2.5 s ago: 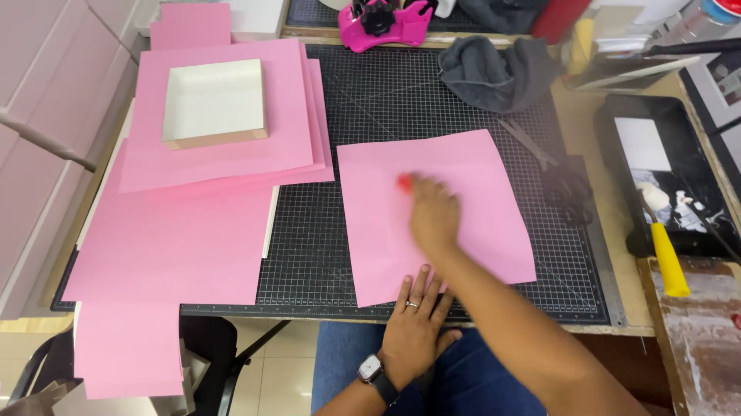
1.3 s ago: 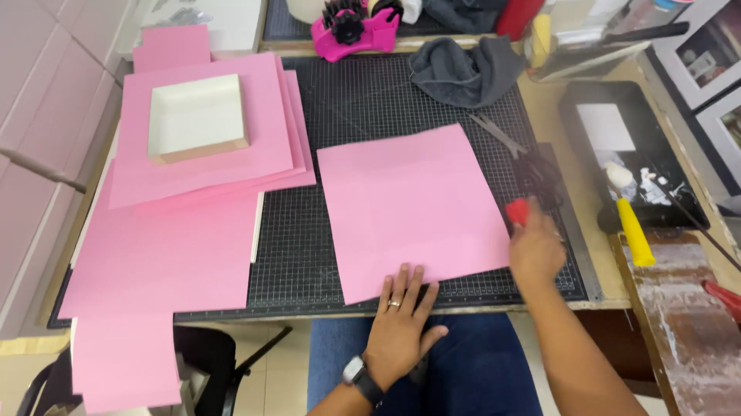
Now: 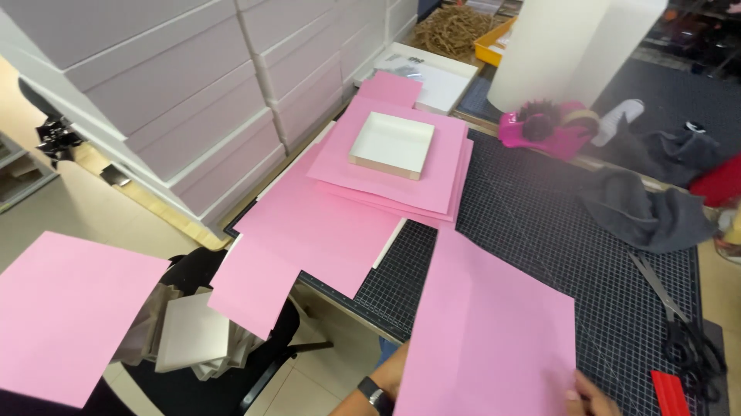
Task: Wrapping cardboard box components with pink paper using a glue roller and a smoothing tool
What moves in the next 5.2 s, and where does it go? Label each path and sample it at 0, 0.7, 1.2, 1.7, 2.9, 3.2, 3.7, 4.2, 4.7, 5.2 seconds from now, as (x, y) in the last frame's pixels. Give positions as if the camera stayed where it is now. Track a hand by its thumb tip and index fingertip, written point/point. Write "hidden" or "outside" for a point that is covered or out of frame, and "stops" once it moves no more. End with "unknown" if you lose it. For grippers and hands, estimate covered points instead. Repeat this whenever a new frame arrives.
pink sheet with attached box tray: (492, 335) (442, 71) (409, 146) stops
square pink paper sheet: (322, 226) (322, 226) (322, 226) (322, 226) (321, 218) (313, 203) (432, 303) (520, 284) (537, 304) (526, 287)
left hand: (408, 302)/(437, 302) (397, 115)/(415, 104) (379, 151)/(395, 149) (343, 279)/(354, 245) (330, 280)/(342, 248) (314, 231)/(317, 233) (409, 357)/(426, 343) (488, 307)/(495, 301) (515, 352)/(538, 347) (503, 322)/(512, 317)

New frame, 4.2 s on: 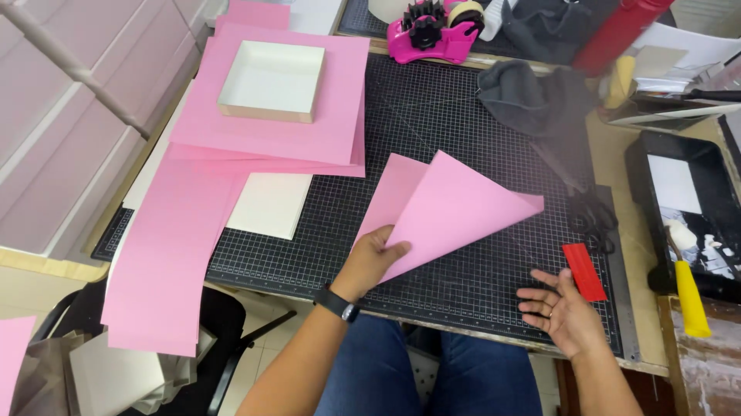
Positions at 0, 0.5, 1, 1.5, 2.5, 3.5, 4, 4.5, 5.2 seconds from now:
square pink paper sheet: (438, 210) (459, 223) (447, 210) (441, 204) (454, 228) stops
shallow beige cardboard box: (116, 376) (116, 376) (116, 376) (116, 376) (114, 369) (219, 394) (457, 228) (462, 222) (463, 222)
yellow-handled glue roller: (685, 282) (685, 282) (685, 282) (685, 282) (685, 282) (685, 282) (685, 282) (685, 282) (694, 224)
left hand: (409, 246)/(416, 238) (443, 281)/(462, 269) (427, 256)/(435, 247) (435, 260)/(441, 249) (181, 370)/(151, 368) outside/(179, 410) (422, 239)/(407, 215) (447, 278)/(410, 209) (452, 272)/(413, 209)
right hand: (568, 269)/(532, 272) (572, 256)/(529, 257) (570, 260)/(541, 256) (570, 260)/(538, 258) (503, 260)/(494, 228) (532, 278)/(554, 265) (509, 266)/(507, 249) (630, 266)/(662, 250) (701, 232)/(708, 218)

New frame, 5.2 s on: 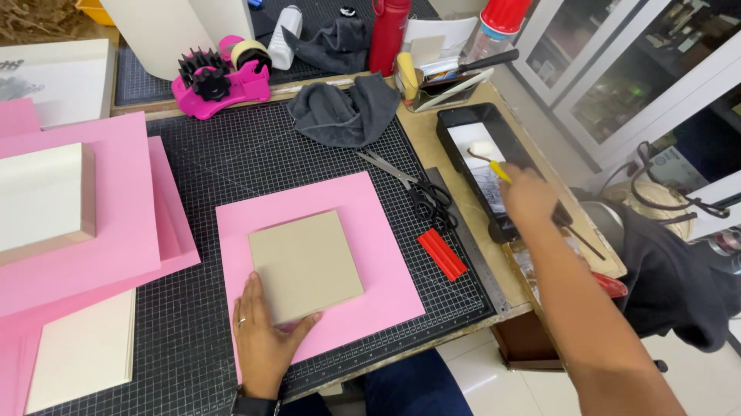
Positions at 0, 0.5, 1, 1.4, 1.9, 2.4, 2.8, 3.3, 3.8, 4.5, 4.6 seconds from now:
yellow-handled glue roller: (500, 171) (521, 188) (511, 171) (517, 174) (522, 187) (511, 175) (521, 178) (521, 176) (492, 171) (355, 247) (345, 230)
right hand: (500, 181)/(501, 167) (529, 192)/(520, 184) (519, 177)/(517, 167) (525, 180)/(521, 172) (530, 190)/(527, 180) (522, 184)/(515, 173) (528, 185)/(526, 177) (535, 191)/(529, 181) (487, 188)/(491, 173) (354, 266)/(354, 258) (347, 253)/(344, 242)

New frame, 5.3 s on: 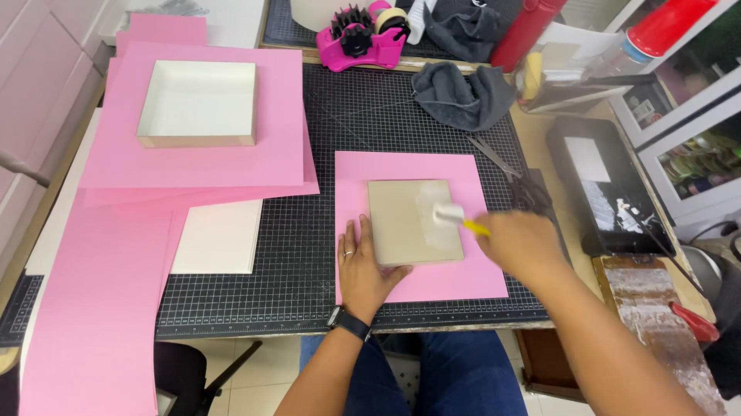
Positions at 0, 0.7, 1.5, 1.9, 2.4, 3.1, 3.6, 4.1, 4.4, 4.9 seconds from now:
yellow-handled glue roller: (475, 228) (452, 247) (427, 260) (415, 256) (396, 211) (394, 221) (384, 205) (395, 249) (477, 193) (449, 172)
left hand: (411, 270)/(360, 216) (409, 270)/(367, 228) (407, 270)/(367, 228) (406, 269)/(366, 229) (395, 269)/(353, 226) (392, 272)/(337, 222) (391, 271)/(336, 221) (391, 271)/(334, 221) (394, 270)/(339, 222) (394, 270)/(345, 220)
right hand: (480, 236)/(476, 231) (459, 253)/(457, 247) (434, 263)/(443, 266) (422, 256)/(428, 258) (407, 220)/(410, 221) (404, 228)/(411, 232) (396, 216)/(401, 221) (412, 254)/(411, 249) (490, 205)/(475, 190) (460, 177)/(440, 168)

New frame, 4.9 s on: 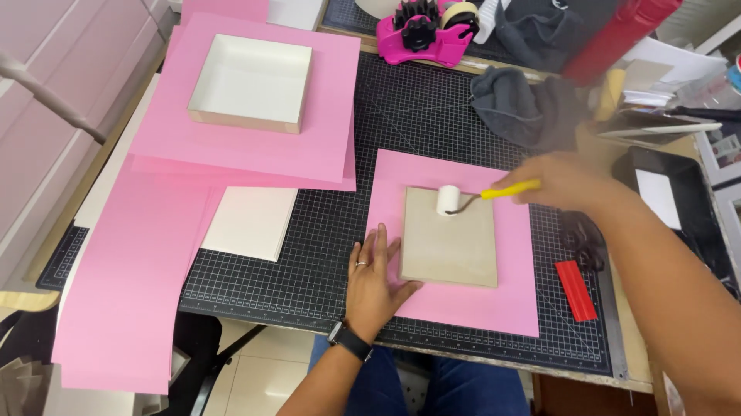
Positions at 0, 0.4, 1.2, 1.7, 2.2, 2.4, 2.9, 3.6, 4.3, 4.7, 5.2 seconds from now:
yellow-handled glue roller: (498, 192) (476, 191) (498, 194) (527, 198) (508, 261) (526, 315) (559, 307) (515, 275) (555, 283) (469, 271) (472, 272)
left hand: (421, 285)/(379, 225) (421, 285)/(380, 225) (424, 284)/(385, 227) (426, 284)/(384, 227) (421, 285)/(382, 226) (421, 285)/(383, 226) (420, 285)/(382, 227) (420, 294)/(384, 230) (420, 295)/(384, 230) (413, 300)/(381, 228) (409, 301)/(374, 227)
right hand: (510, 199)/(489, 186) (492, 197)/(471, 184) (519, 204)/(501, 188) (548, 209)/(531, 192) (512, 284)/(510, 259) (532, 332)/(524, 307) (579, 323)/(556, 305) (537, 288)/(510, 270) (574, 294)/(543, 276) (493, 284)/(473, 271) (494, 282)/(472, 270)

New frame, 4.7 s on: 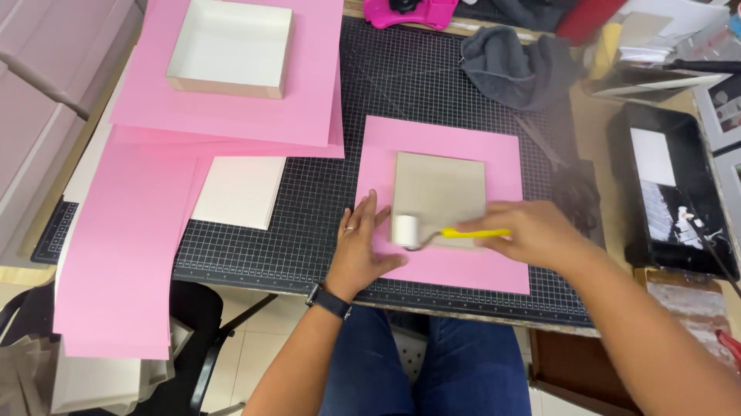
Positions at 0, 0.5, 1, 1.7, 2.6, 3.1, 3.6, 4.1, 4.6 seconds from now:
yellow-handled glue roller: (459, 233) (461, 234) (500, 237) (476, 235) (492, 216) (472, 188) (448, 196) (421, 231) (407, 249)
right hand: (482, 245)/(462, 233) (483, 243)/(461, 232) (518, 245)/(487, 229) (505, 249)/(478, 229) (492, 237)/(495, 216) (470, 209)/(478, 197) (452, 220)/(458, 208) (428, 240)/(434, 231) (415, 266)/(423, 267)

